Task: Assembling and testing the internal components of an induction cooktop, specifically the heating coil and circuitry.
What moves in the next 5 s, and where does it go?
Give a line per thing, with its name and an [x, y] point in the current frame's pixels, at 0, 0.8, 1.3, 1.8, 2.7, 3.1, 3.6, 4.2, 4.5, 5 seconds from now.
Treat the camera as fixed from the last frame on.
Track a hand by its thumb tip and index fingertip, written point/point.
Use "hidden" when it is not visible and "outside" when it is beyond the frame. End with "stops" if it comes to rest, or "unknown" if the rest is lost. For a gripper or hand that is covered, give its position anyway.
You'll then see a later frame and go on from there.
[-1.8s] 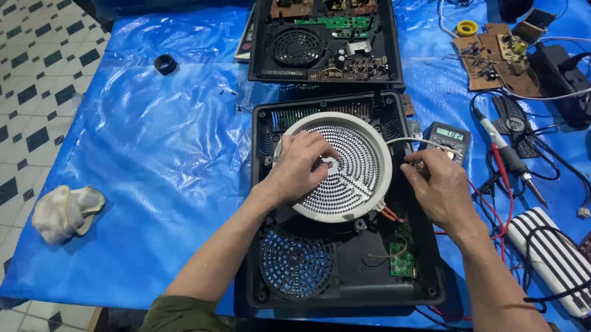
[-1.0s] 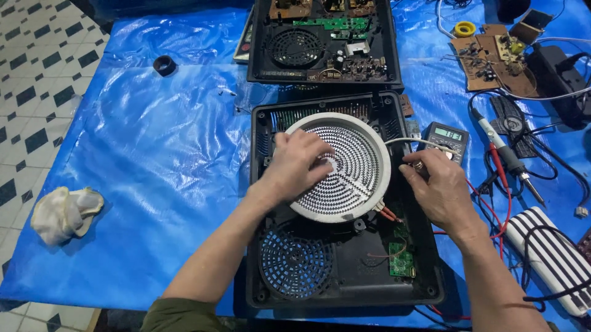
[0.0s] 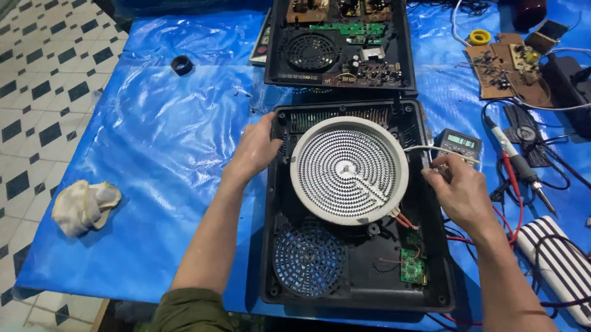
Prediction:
small brass-capped tester screwdriver: [440, 170] [421, 164] [409, 160] [405, 164] [410, 96] [413, 93] [396, 108] [396, 107] [393, 111] [376, 128]
left hand: [277, 140]/[272, 112] [313, 145]/[311, 126] [317, 142]/[319, 131] [313, 143]/[315, 131] [322, 143]/[320, 117] stops
right hand: [427, 170]/[431, 169] [432, 158]/[427, 162] [392, 168]/[400, 163] [392, 172]/[402, 158] [412, 74]/[415, 78] [414, 73]/[415, 78] [391, 94]/[392, 91] [393, 104]/[392, 89] [391, 106]/[390, 92] [373, 120]/[367, 115]

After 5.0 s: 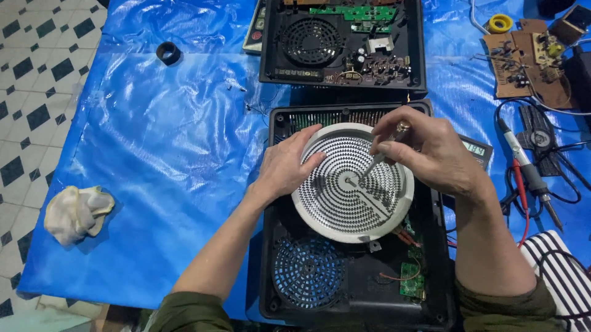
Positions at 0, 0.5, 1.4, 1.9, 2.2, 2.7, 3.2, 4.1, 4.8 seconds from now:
small brass-capped tester screwdriver: [383, 151] [379, 158] [387, 163] [388, 159] [389, 155] [391, 151] [391, 146] [396, 158] [392, 159]
right hand: [380, 143]/[374, 135] [370, 153]/[367, 141] [377, 157]/[374, 147] [378, 151]/[375, 142] [382, 147]/[377, 138] [384, 145]/[381, 134] [385, 137]/[384, 126] [391, 148]/[394, 142] [385, 152]/[387, 141]

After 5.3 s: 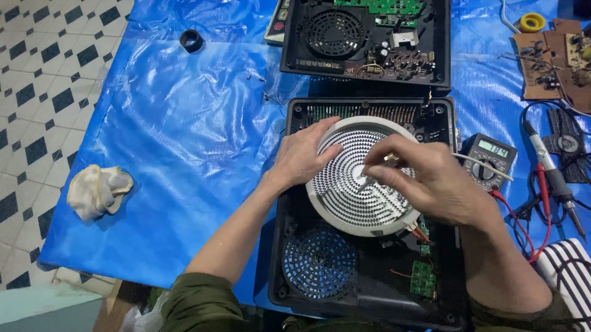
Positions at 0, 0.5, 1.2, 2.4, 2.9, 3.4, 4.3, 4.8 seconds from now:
small brass-capped tester screwdriver: [377, 172] [365, 181] [380, 174] [386, 156] [385, 156] [386, 156] [397, 151] [394, 152]
left hand: [341, 146]/[338, 118] [340, 146]/[338, 118] [340, 145]/[338, 118] [340, 146]/[338, 118] [340, 145]/[338, 118] [340, 145]/[337, 117] [357, 173]/[362, 169] [365, 171]/[361, 168]
right hand: [372, 173]/[365, 166] [361, 182]/[353, 173] [373, 173]/[368, 164] [386, 152]/[385, 142] [385, 153]/[383, 144] [386, 152]/[384, 142] [394, 145]/[395, 135] [393, 147]/[392, 136]

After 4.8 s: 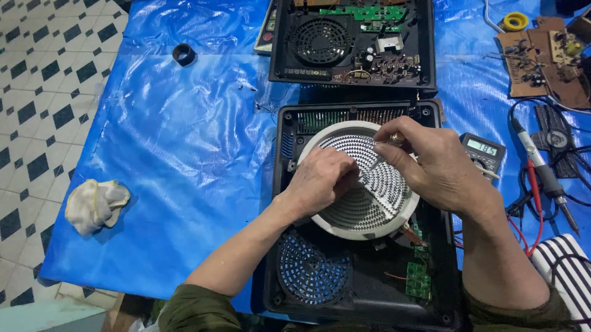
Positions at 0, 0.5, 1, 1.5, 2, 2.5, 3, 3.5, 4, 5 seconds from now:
small brass-capped tester screwdriver: [380, 156] [379, 156] [378, 156] [419, 136] [433, 133] [431, 134] stops
left hand: [355, 175]/[351, 173] [353, 176]/[352, 174] [350, 174]/[350, 175] [349, 161]/[350, 161] [351, 177]/[349, 176] stops
right hand: [378, 151]/[378, 140] [376, 151]/[375, 141] [377, 152]/[376, 142] [416, 131]/[417, 118] [434, 120]/[438, 108] [430, 123]/[433, 111] [427, 125]/[430, 112] stops

